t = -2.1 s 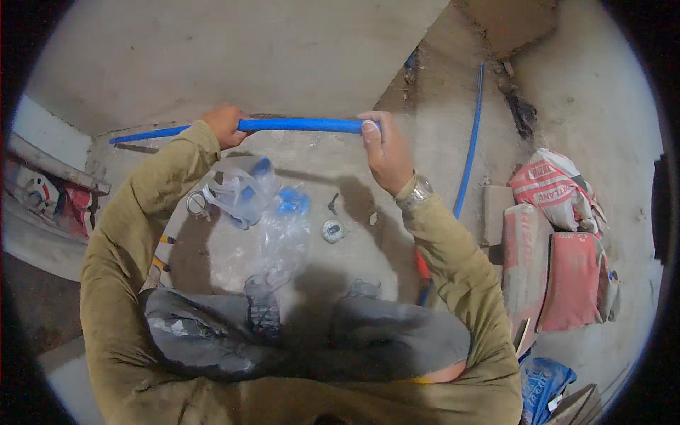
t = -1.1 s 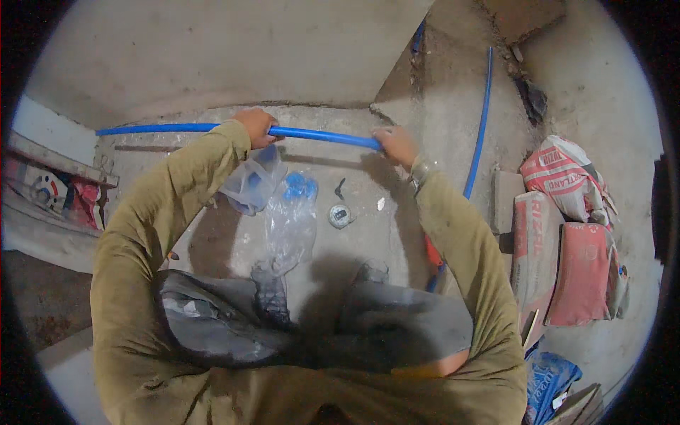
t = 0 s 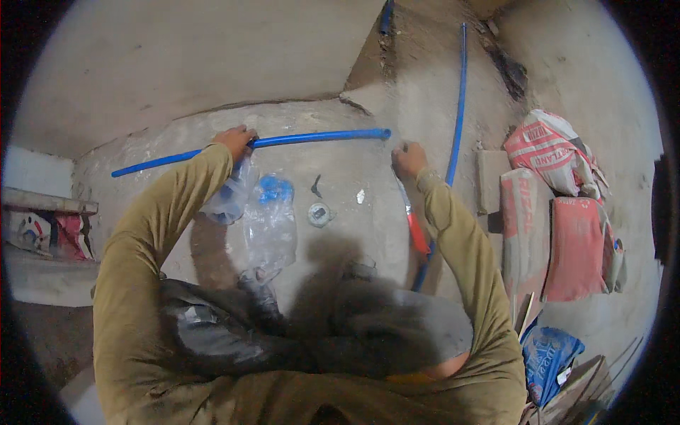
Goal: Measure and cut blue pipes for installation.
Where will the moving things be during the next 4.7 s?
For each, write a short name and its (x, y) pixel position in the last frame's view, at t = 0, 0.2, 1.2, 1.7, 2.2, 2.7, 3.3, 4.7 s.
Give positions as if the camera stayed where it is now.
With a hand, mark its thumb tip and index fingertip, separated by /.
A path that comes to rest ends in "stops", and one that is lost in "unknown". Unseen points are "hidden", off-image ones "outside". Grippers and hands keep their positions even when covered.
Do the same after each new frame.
blue pipe with elbow fitting: (253, 143) (246, 139) (259, 142) (259, 142) (259, 142) (260, 142) (258, 136) (266, 138)
tape measure with green blade: (319, 215) (319, 215) (333, 174) (344, 181) (413, 294) (412, 238) (394, 191) (391, 172)
left hand: (247, 150)/(254, 139) (243, 145)/(250, 137) (327, 155)/(339, 159) (341, 172)/(340, 177) (336, 99)/(330, 104) (283, 152)/(291, 136) (277, 137)/(292, 132) (282, 140)/(291, 134)
right hand: (393, 149)/(397, 152) (357, 173)/(359, 166) (321, 192)/(335, 150) (335, 190)/(349, 157) (404, 302)/(407, 282) (412, 234)/(419, 230) (392, 184)/(400, 185) (385, 163)/(398, 159)

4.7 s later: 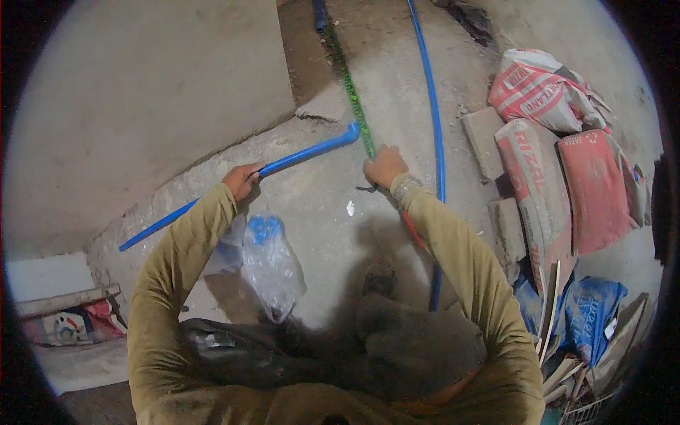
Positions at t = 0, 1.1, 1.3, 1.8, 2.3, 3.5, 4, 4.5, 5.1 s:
blue pipe with elbow fitting: (240, 181) (231, 181) (230, 183) (231, 183) (234, 182) (202, 200) (230, 183) (272, 169) (272, 169)
tape measure with green blade: (377, 170) (375, 169) (374, 169) (372, 169) (373, 169) (382, 159) (408, 183) (393, 257) hidden
left hand: (258, 175)/(265, 166) (260, 172)/(269, 163) (260, 172)/(268, 161) (259, 173)/(268, 164) (259, 173)/(268, 163) (268, 167)/(269, 165) (272, 171)/(273, 160) (391, 197)/(394, 193) (362, 240)/(361, 241)
right hand: (366, 163)/(380, 154) (368, 163)/(382, 155) (367, 163)/(380, 154) (367, 163)/(381, 155) (367, 164)/(381, 155) (373, 148)/(384, 138) (389, 180)/(396, 166) (379, 267)/(390, 244) (349, 256)/(351, 248)

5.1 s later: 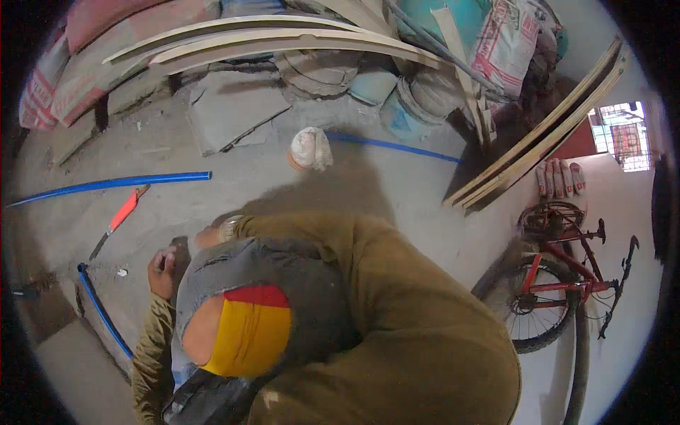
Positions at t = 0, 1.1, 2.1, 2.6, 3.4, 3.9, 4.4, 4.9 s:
long blue pipe: (106, 184) (106, 184) (106, 184) (106, 184) (75, 197) (61, 200) (62, 174) (84, 135)
shorter blue pipe: (398, 147) (266, 123) (132, 102) (147, 101) stops
left hand: (170, 250)/(176, 248) (156, 240)/(159, 239) (93, 306)/(96, 306) (103, 344)/(106, 344) (86, 300)/(88, 303) (74, 162)/(82, 163) (164, 139)/(174, 146) (102, 279)/(101, 283)
right hand: (208, 246)/(203, 242) (315, 134)/(308, 119) (189, 100)/(181, 82) (187, 158)/(183, 144) (165, 173)/(174, 176) (148, 215)/(157, 210) (175, 134)/(175, 115) (207, 98)/(205, 84)

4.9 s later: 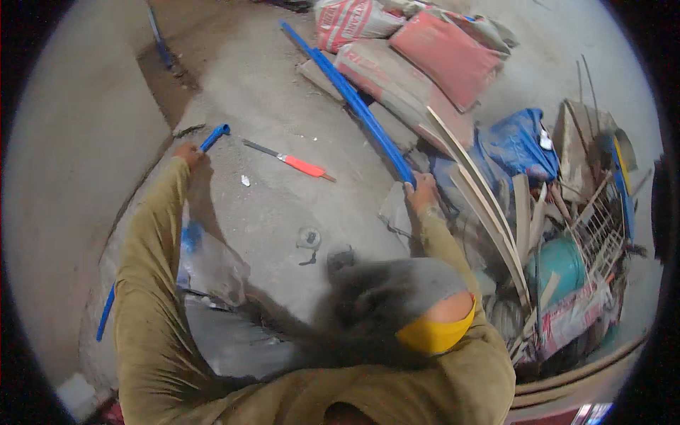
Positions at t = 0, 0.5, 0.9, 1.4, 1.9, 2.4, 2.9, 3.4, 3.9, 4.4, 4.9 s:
tape measure with green blade: (309, 238) (309, 238) (309, 238) (309, 238) (309, 238) (285, 228) (277, 219) (316, 169) (330, 143) stops
small saw with red handle: (292, 161) (292, 161) (292, 161) (285, 164) (332, 183) (342, 184) stops
long blue pipe: (348, 98) (336, 103) stops
shorter blue pipe: (374, 127) (370, 121) (277, 174) (185, 178) (222, 169) (235, 184) (235, 184) (235, 184) (235, 184) (235, 184) (249, 177)
left hand: (202, 154)/(195, 153) (148, 183)/(144, 187) (187, 176)/(183, 164) (136, 227)/(133, 216) (183, 200)/(184, 191) (271, 227)/(278, 224) (257, 224)/(261, 218) (165, 216)/(168, 217) (142, 251)/(138, 255) (187, 202)/(182, 203) (249, 181)/(240, 188)
right hand: (405, 181)/(412, 171) (400, 153)/(401, 154) (349, 174)/(357, 174) (289, 173)/(283, 161) (338, 202)/(335, 188) (279, 242)/(268, 216) (269, 242)/(261, 211) (323, 177)/(305, 162) (331, 149)/(316, 141) stops

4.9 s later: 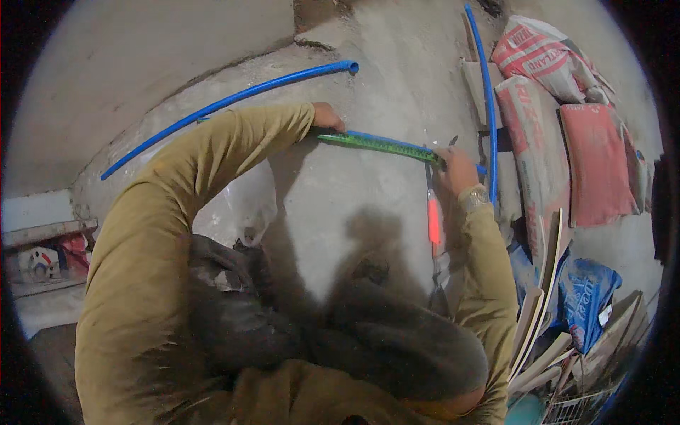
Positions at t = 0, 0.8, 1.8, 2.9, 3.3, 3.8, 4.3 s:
tape measure with green blade: (443, 160) (375, 212) (327, 252) stops
small saw with red handle: (432, 207) (432, 207) (425, 199) (411, 150) (411, 150) (413, 137) (414, 142)
shorter blue pipe: (351, 135) (343, 112) (364, 108) (391, 121) stops
left hand: (346, 135)/(332, 135) (333, 112)/(311, 108) (359, 109)/(346, 107) (393, 125)/(390, 118) (389, 130)/(397, 124) (391, 131)/(400, 124) (381, 129)/(378, 119)
right hand: (444, 167)/(438, 152) (374, 226)/(364, 203) (417, 226)/(430, 218) (398, 175)/(409, 147) (402, 179)/(411, 151) (402, 166)/(410, 140) (404, 166)/(413, 141)

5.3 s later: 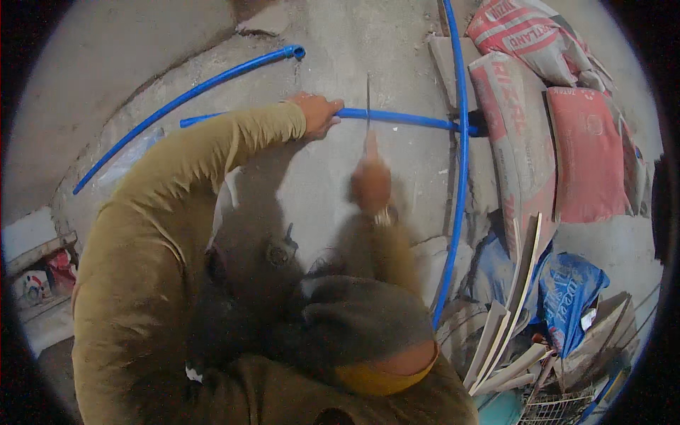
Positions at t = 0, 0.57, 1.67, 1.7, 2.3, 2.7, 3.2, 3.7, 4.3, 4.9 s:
small saw with red handle: (370, 133) (377, 124) (359, 143) (367, 145) (378, 130) (381, 150) (378, 131) (372, 145) (379, 152) (383, 152)
right hand: (365, 189)/(370, 174) (369, 186)/(376, 163) (358, 261)/(360, 242) (359, 243)/(362, 223) (373, 152)/(379, 137) (369, 170)/(377, 162) (365, 180)/(373, 172) (369, 162)/(380, 159) (371, 160)/(382, 159) (367, 166)/(376, 161)

